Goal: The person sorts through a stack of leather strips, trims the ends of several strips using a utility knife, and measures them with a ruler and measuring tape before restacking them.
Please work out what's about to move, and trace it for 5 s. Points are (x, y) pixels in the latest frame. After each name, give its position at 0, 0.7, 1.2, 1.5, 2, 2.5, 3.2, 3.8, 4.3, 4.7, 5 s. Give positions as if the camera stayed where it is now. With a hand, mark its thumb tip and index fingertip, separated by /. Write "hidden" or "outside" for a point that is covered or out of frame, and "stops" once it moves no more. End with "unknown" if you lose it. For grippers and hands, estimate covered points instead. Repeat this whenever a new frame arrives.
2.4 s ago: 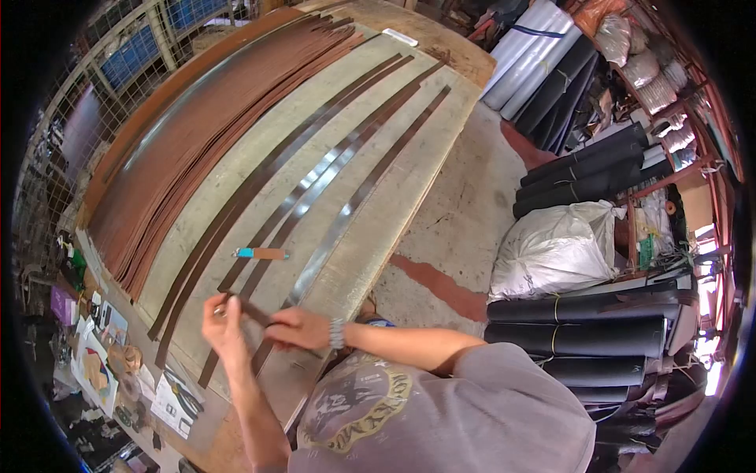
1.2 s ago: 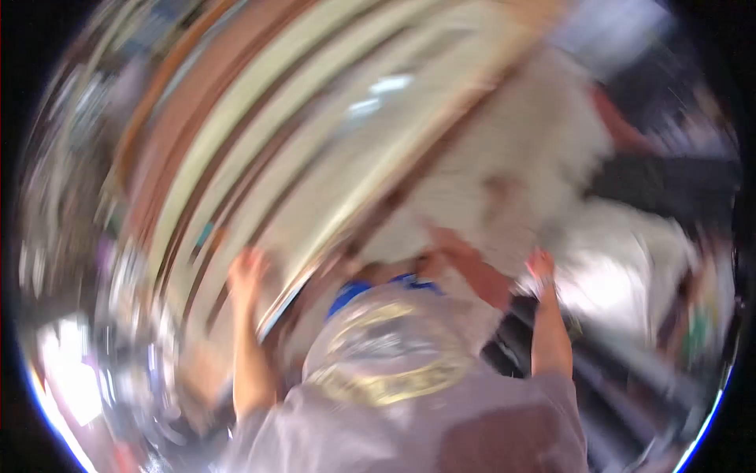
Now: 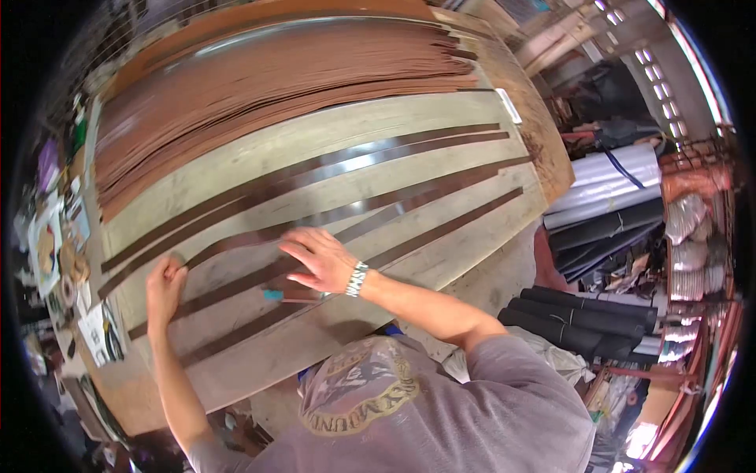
dark brown leather strip: (337, 214) (358, 163) (243, 144) (211, 147) (164, 164) (159, 158) (197, 133) (243, 111) (356, 89) hidden hidden
left hand: (183, 276)/(175, 272) (98, 288)/(95, 286) (137, 220)/(134, 217) (129, 223)/(122, 204) (115, 206)/(109, 201) (100, 202)/(94, 200) (101, 207)/(97, 186) (172, 158)/(164, 132) (176, 145)/(170, 124) (175, 145)/(164, 130) unknown
right hand: (295, 280)/(285, 250) (443, 140)/(451, 136) (370, 107)/(371, 91) (202, 173)/(195, 158) (171, 162)/(170, 158) (178, 153)/(177, 147) (203, 134)/(205, 128) (251, 113)/(252, 105) (369, 88)/(365, 72) (432, 84)/(426, 67) (431, 81)/(433, 65)

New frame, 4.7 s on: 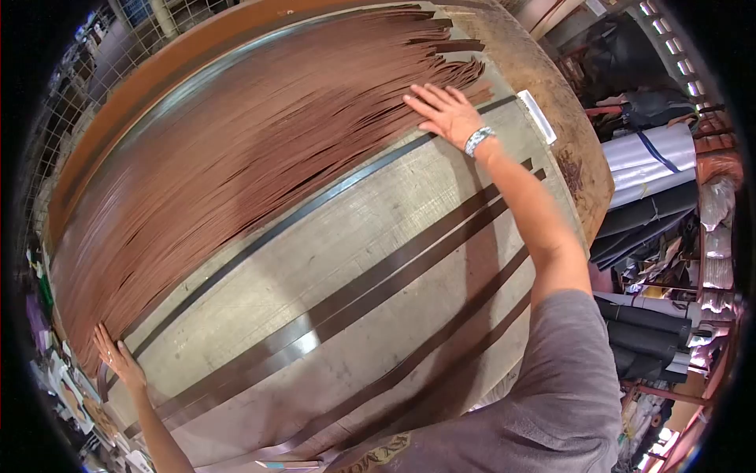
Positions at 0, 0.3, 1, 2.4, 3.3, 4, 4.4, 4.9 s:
dark brown leather strip with pointed end: (396, 376) (396, 376) (396, 376) (291, 354) (303, 330) (281, 344) (310, 309) (324, 319)
blue and orange utility knife: (289, 465) (289, 465) (289, 465) (286, 464) (305, 472) (319, 469) (446, 428) (597, 253)
right hand: (420, 125)/(405, 96) (418, 120)/(415, 90) (437, 157)/(446, 105) (296, 472)/(292, 471) outside outside (450, 449)/(449, 434) (610, 257)/(600, 250)

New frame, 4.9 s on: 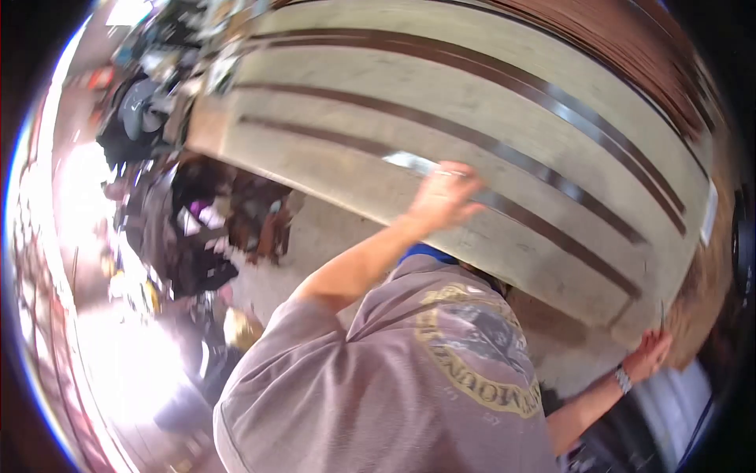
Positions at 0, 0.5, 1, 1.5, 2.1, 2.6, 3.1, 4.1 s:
dark brown leather strip: (467, 187) (493, 203) (524, 220) (542, 221) (557, 203) (558, 204) (560, 206) (560, 210)
blue and orange utility knife: (661, 325) (656, 305) (659, 311) (644, 316) (643, 293) (643, 295) (642, 296) (650, 296)
left hand: (476, 207)/(478, 183) (566, 254)/(576, 242) (575, 259)/(589, 245) (636, 267)/(644, 257) (644, 273)/(651, 264) stops
right hand: (666, 339)/(664, 329) (667, 313)/(657, 310) (672, 307)/(663, 305) (655, 317)/(649, 308) (652, 297)/(652, 289) (653, 298)/(654, 290) (652, 297)/(653, 288) (662, 297)/(659, 293)

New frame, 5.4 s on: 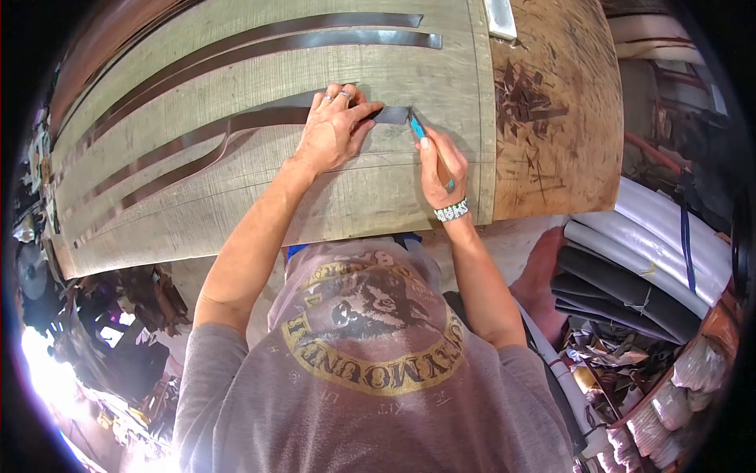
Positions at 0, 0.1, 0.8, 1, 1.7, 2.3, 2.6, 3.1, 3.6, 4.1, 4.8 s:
dark brown leather strip with pointed end: (203, 132) (203, 132) (203, 132) (203, 132) (203, 132) (213, 133) (214, 132) (213, 129) (212, 129) (200, 138) (136, 175)
dark brown leather strip: (230, 128) (230, 127) (236, 137) (239, 138) (234, 162) (234, 162) (234, 162) (234, 162) (234, 162) (243, 159) (174, 165)
blue and orange utility knife: (430, 147) (430, 147) (428, 148) (425, 145) (483, 150) (393, 130) (388, 134) (382, 133) (381, 122) (513, 101) (507, 103)
left hand: (369, 124)/(379, 106) (369, 123)/(379, 106) (371, 124)/(381, 106) (377, 124)/(389, 106) (346, 133)/(351, 112) (350, 112)/(348, 93) (349, 111)/(349, 92) (353, 110)/(355, 93) (353, 112)/(354, 95) (348, 161)/(351, 137) (281, 129)/(282, 124)
right hand: (428, 140)/(424, 130) (429, 140)/(424, 130) (423, 139)/(421, 129) (419, 134)/(417, 125) (479, 141)/(468, 132) (380, 121)/(379, 114) (376, 125)/(375, 114) (373, 123)/(373, 113) (369, 113)/(371, 111) (505, 103)/(480, 101) (434, 119)/(451, 104)

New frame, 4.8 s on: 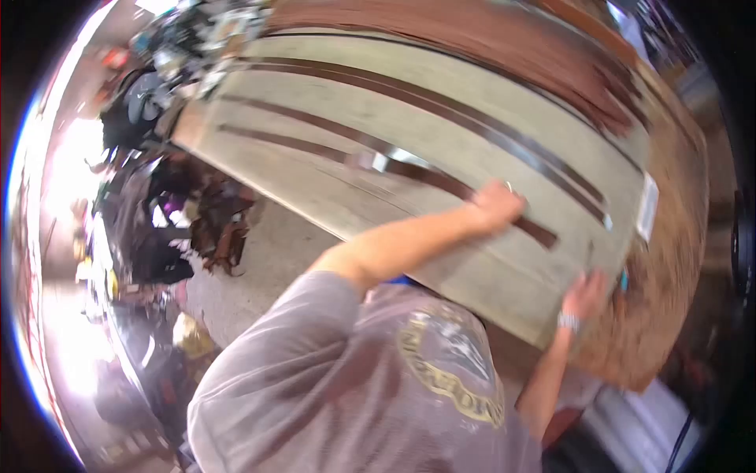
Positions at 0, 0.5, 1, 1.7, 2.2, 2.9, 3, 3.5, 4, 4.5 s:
dark brown leather strip with pointed end: (384, 148) (345, 165) (399, 83) (368, 146) (343, 131) (372, 155) (362, 157) (382, 156) stops
dark brown leather strip: (396, 167) (332, 186) (422, 95) (377, 150) (353, 135) (375, 157) (365, 158) (382, 156) stops
tan measuring tape: hidden hidden hidden (210, 48) (210, 48) (209, 49) (211, 51) (143, 65) (161, 156) (225, 189)
left hand: (503, 217)/(503, 214) (583, 294)/(610, 297) outside (240, 93)/(244, 91) (228, 101)/(230, 93) (229, 59)/(230, 56) (228, 58)/(229, 57) (167, 94)/(171, 94) (201, 166)/(208, 166) (230, 187)/(235, 193)
right hand: (581, 274)/(594, 269) (503, 263)/(514, 252) (506, 246)/(507, 239) (538, 247)/(555, 235) (289, 128)/(294, 109) (280, 121)/(286, 113) (271, 122)/(277, 114) (228, 125)/(233, 120) (205, 189)/(212, 194) (313, 268)/(324, 269)

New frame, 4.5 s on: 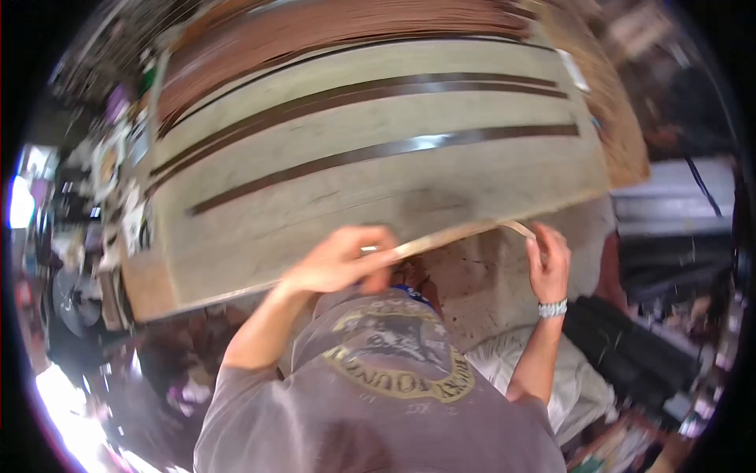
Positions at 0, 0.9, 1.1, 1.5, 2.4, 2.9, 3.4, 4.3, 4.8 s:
tan measuring tape: (455, 233) (405, 153) (398, 156) (399, 130) (359, 192) (295, 174) (267, 181) (438, 127) (465, 125)
left hand: (393, 253)/(391, 260) (276, 157)/(285, 156) (265, 161)/(272, 159) (372, 165)/(370, 154) (248, 205)/(250, 202) (199, 216)/(200, 220) (191, 215)/(190, 216) (185, 219)/(188, 222) (189, 210)/(191, 215)
right hand: (534, 239)/(537, 233) (596, 188)/(598, 189) (610, 178)/(611, 177) (511, 145)/(495, 123) (614, 187)/(615, 188) (530, 136)/(538, 139) (489, 134)/(495, 136) (570, 142)/(574, 146) (572, 144)/(575, 144)

